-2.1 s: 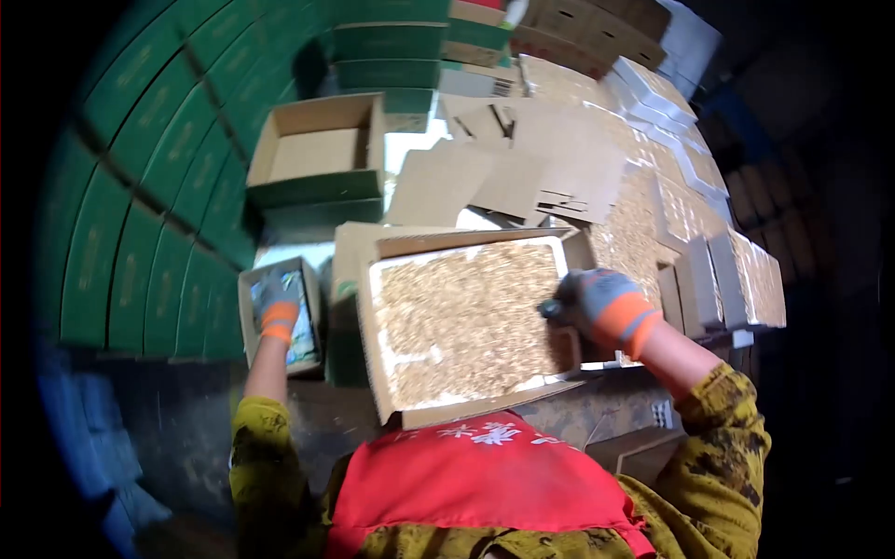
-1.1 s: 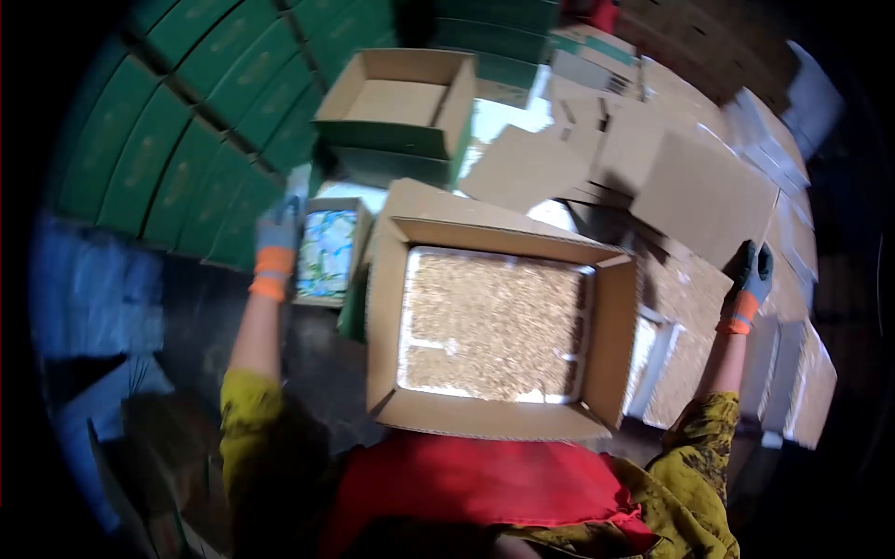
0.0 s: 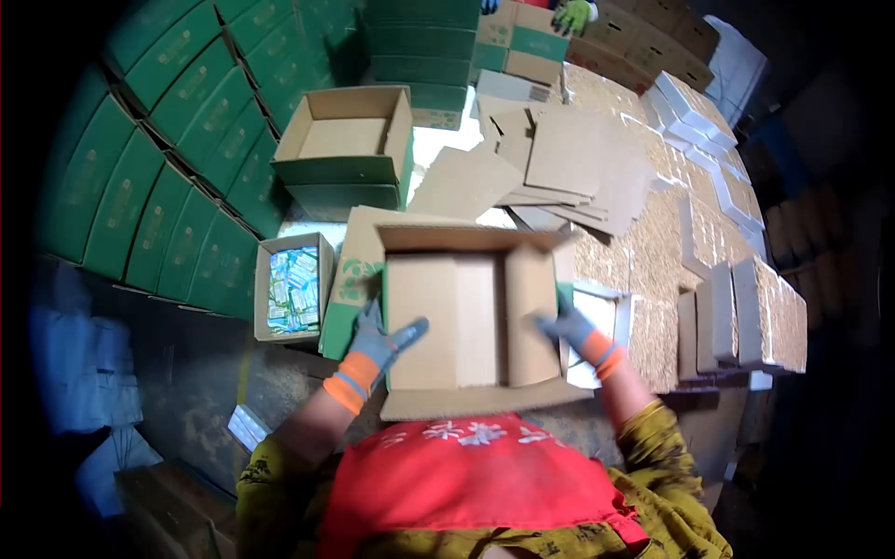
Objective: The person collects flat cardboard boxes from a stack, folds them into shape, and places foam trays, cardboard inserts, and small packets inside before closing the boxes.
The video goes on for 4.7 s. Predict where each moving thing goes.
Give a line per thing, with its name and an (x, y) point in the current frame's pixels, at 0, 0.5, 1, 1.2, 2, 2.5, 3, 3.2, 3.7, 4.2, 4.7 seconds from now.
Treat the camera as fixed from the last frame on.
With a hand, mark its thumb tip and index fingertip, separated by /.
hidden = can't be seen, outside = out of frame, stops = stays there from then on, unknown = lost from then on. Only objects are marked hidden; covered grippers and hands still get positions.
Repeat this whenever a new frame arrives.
green and brown cardboard box: (468, 319) (526, 129) (335, 116) (337, 108) stops
green and brown cardboard box: (358, 273) (358, 273) (358, 273) (358, 273) (541, 288) (482, 384) (432, 337) (422, 317) (442, 318) (448, 307) (447, 289)
flat cardboard insert: (475, 319) (602, 156) hidden hidden hidden hidden hidden hidden hidden hidden hidden
left hand: (411, 323)/(388, 291) (267, 158)/(273, 143) (281, 185)/(289, 175) (288, 195)/(279, 187) (409, 286)/(427, 264) (420, 315)/(422, 286) (447, 298)/(430, 298) (380, 237)/(404, 284) (384, 291)/(342, 251) (330, 248)/(364, 241) (372, 250)/(366, 231)
right hand: (549, 309)/(559, 276) (574, 173)/(547, 162) (374, 113)/(386, 109) (413, 124)/(435, 119) (643, 273)/(658, 246) (571, 413)/(591, 377) (527, 437)/(515, 402) (512, 338)/(530, 269) (589, 291)/(572, 272) (503, 405)/(494, 372) (577, 287)/(592, 277)

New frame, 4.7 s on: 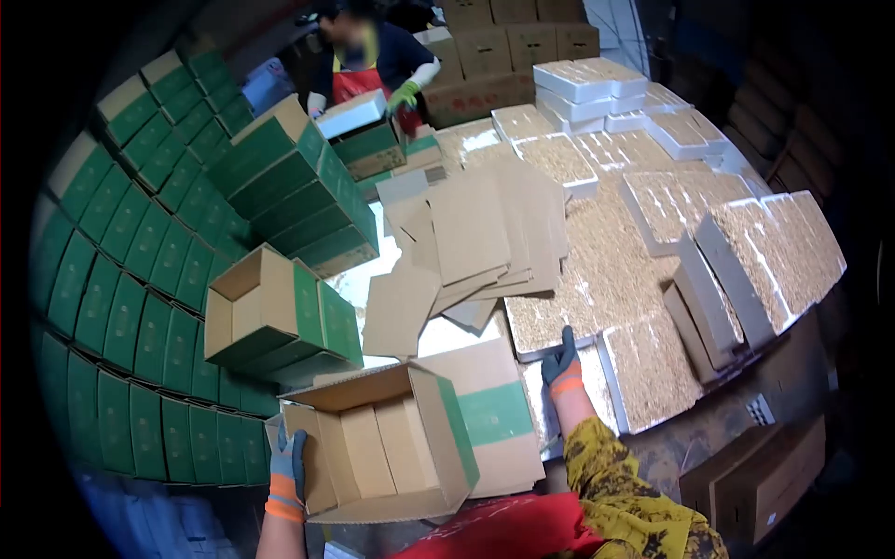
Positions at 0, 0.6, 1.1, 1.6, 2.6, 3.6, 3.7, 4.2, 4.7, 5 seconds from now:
green and brown cardboard box: (375, 443) (380, 440) (382, 429) (356, 456) (405, 445) (405, 445) (405, 445) (405, 445) (395, 440) (396, 450)
white foam tray with husks: (555, 310) (581, 338) (460, 407) (384, 450) (412, 449) (412, 449) (412, 449) (412, 449) hidden hidden
flat cardboard insert: (468, 226) (468, 226) (468, 226) (468, 226) (482, 238) (598, 178) (551, 112) (284, 425) (361, 474) (370, 477)
left hand: (302, 434)/(297, 416) (298, 430)/(294, 413) (312, 402)/(315, 383) (289, 420)/(291, 403) (276, 449)/(277, 450) (318, 477)/(305, 452) (300, 460)/(282, 433) (248, 396)/(252, 375) (296, 469)/(296, 444) (299, 462)/(316, 444)
right hand: (548, 352)/(562, 331) (603, 359)/(634, 356) (597, 469)/(586, 422) (432, 445)/(444, 411) (476, 267)/(505, 226) (575, 195)/(564, 187) (555, 167)/(542, 162) (402, 464)/(357, 465) (438, 472)/(400, 457) (454, 456)/(414, 441)

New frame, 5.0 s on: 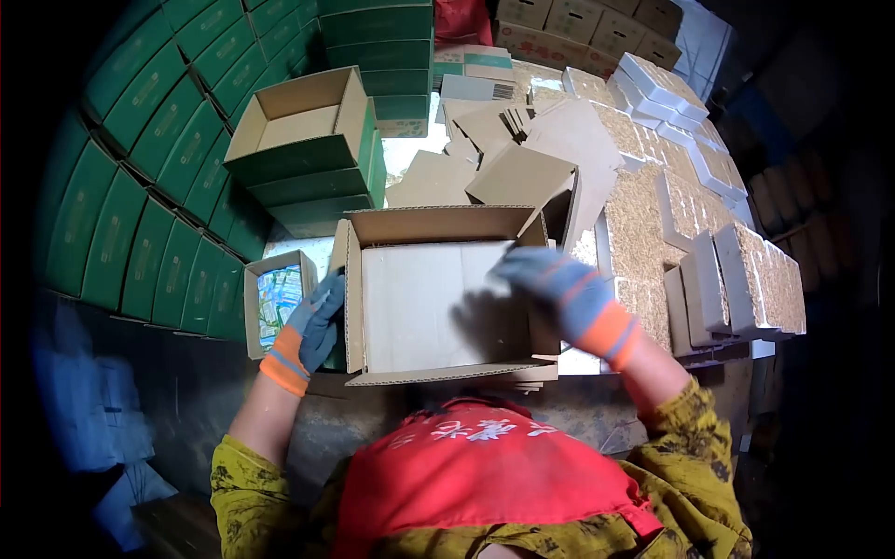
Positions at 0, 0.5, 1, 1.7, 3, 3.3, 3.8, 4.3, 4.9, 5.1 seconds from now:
green and brown cardboard box: (445, 296) (473, 299) (450, 72) (295, 99) stops
green and brown cardboard box: hidden (347, 268) (347, 268) (347, 268) (491, 298) (487, 301) (425, 274) (409, 287) (417, 326) (471, 272)
flat cardboard insert: (441, 305) (473, 296) (425, 48) (294, 89) stops
left hand: (341, 282)/(357, 271) (405, 305)/(378, 263) (209, 160)/(240, 150) (261, 217)/(255, 207) (369, 302)/(374, 283) (368, 273)/(378, 256) (391, 273)/(390, 273) (252, 321)/(312, 290) (348, 270)/(320, 246) (316, 271)/(325, 232)
right hand: (540, 295)/(511, 270) (519, 296)/(535, 253) (489, 104)/(487, 104) (378, 132)/(381, 146) (548, 288)/(581, 214) (554, 380)/(561, 329) (525, 378)/(527, 347) (458, 329)/(449, 302) (551, 266)/(537, 250) (579, 258)/(548, 259)

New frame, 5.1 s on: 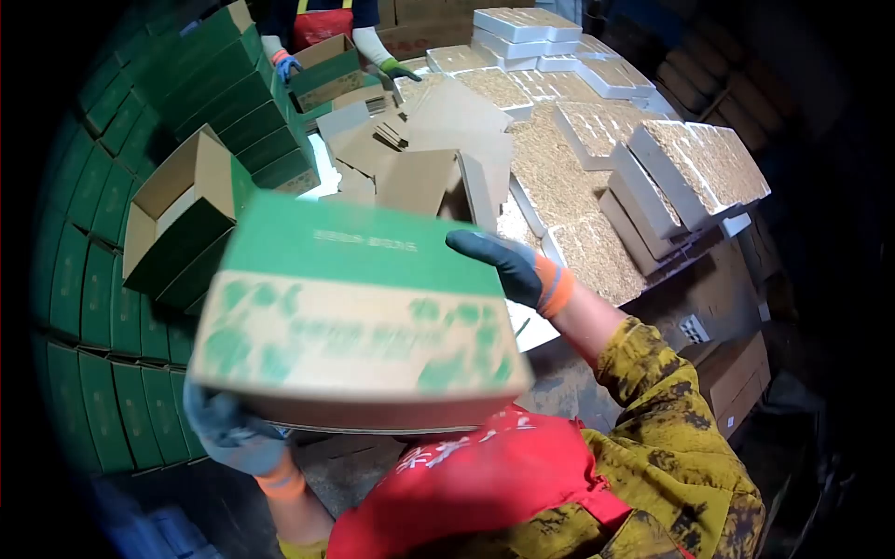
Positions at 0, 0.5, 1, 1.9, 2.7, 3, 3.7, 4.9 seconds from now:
green and brown cardboard box: (361, 314) (372, 333) (373, 329) (282, 329) (404, 316) stops
white foam tray with husks: (681, 170) (681, 170) (685, 191) (382, 307) (394, 329) stops
flat cardboard insert: hidden hidden hidden hidden (415, 125) (415, 125) (426, 64) (451, 74)
small blue and white packet: hidden hidden hidden hidden hidden hidden (257, 400) (407, 284)
left hand: (228, 383)/(221, 347) (293, 343)/(278, 318) (296, 334)/(274, 311) (265, 328)/(295, 305) (234, 412)/(228, 401) (253, 412)/(249, 412) (244, 394)/(244, 396) (374, 150)/(352, 150)
right hand: (455, 252)/(433, 264) (650, 266)/(656, 244) (723, 223)/(716, 213) (449, 312)/(446, 238) (444, 181)/(408, 167) (435, 143)/(422, 137) (476, 62)/(473, 62) (569, 93)/(545, 86)

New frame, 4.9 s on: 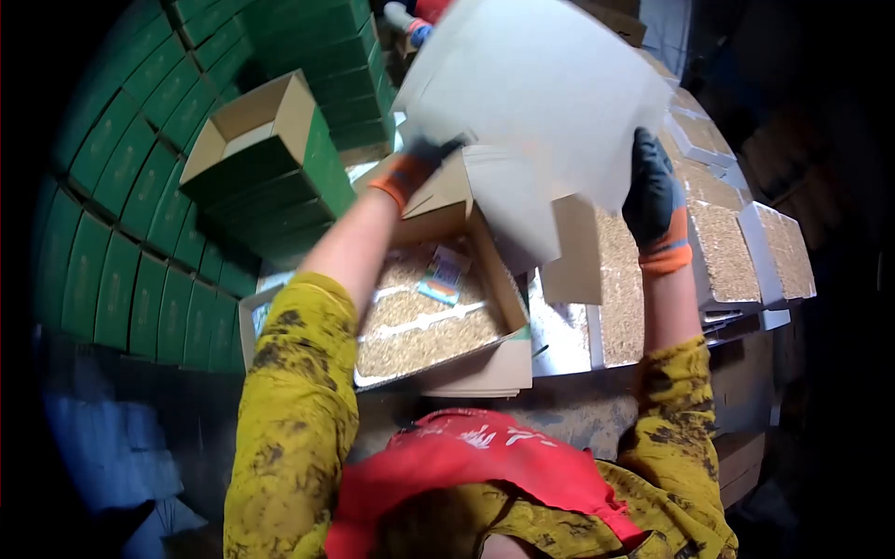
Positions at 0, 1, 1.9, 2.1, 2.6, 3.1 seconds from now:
green and brown cardboard box: (436, 296) (412, 306) (443, 283) (425, 133) (235, 115) (231, 128)
flat cardboard insert: (538, 91) (388, 314) (447, 271) (444, 156) (225, 117) hidden
left hand: (450, 142)/(429, 136) (321, 315)/(310, 289) (347, 280)/(333, 251) (210, 221)/(206, 203) (191, 209)/(194, 200) (279, 290)/(267, 272)
right hand: (641, 138)/(621, 126) (432, 324)/(378, 307) (497, 263)/(501, 243) (489, 166)/(462, 163) (290, 98)/(291, 106) (457, 245)/(479, 221)

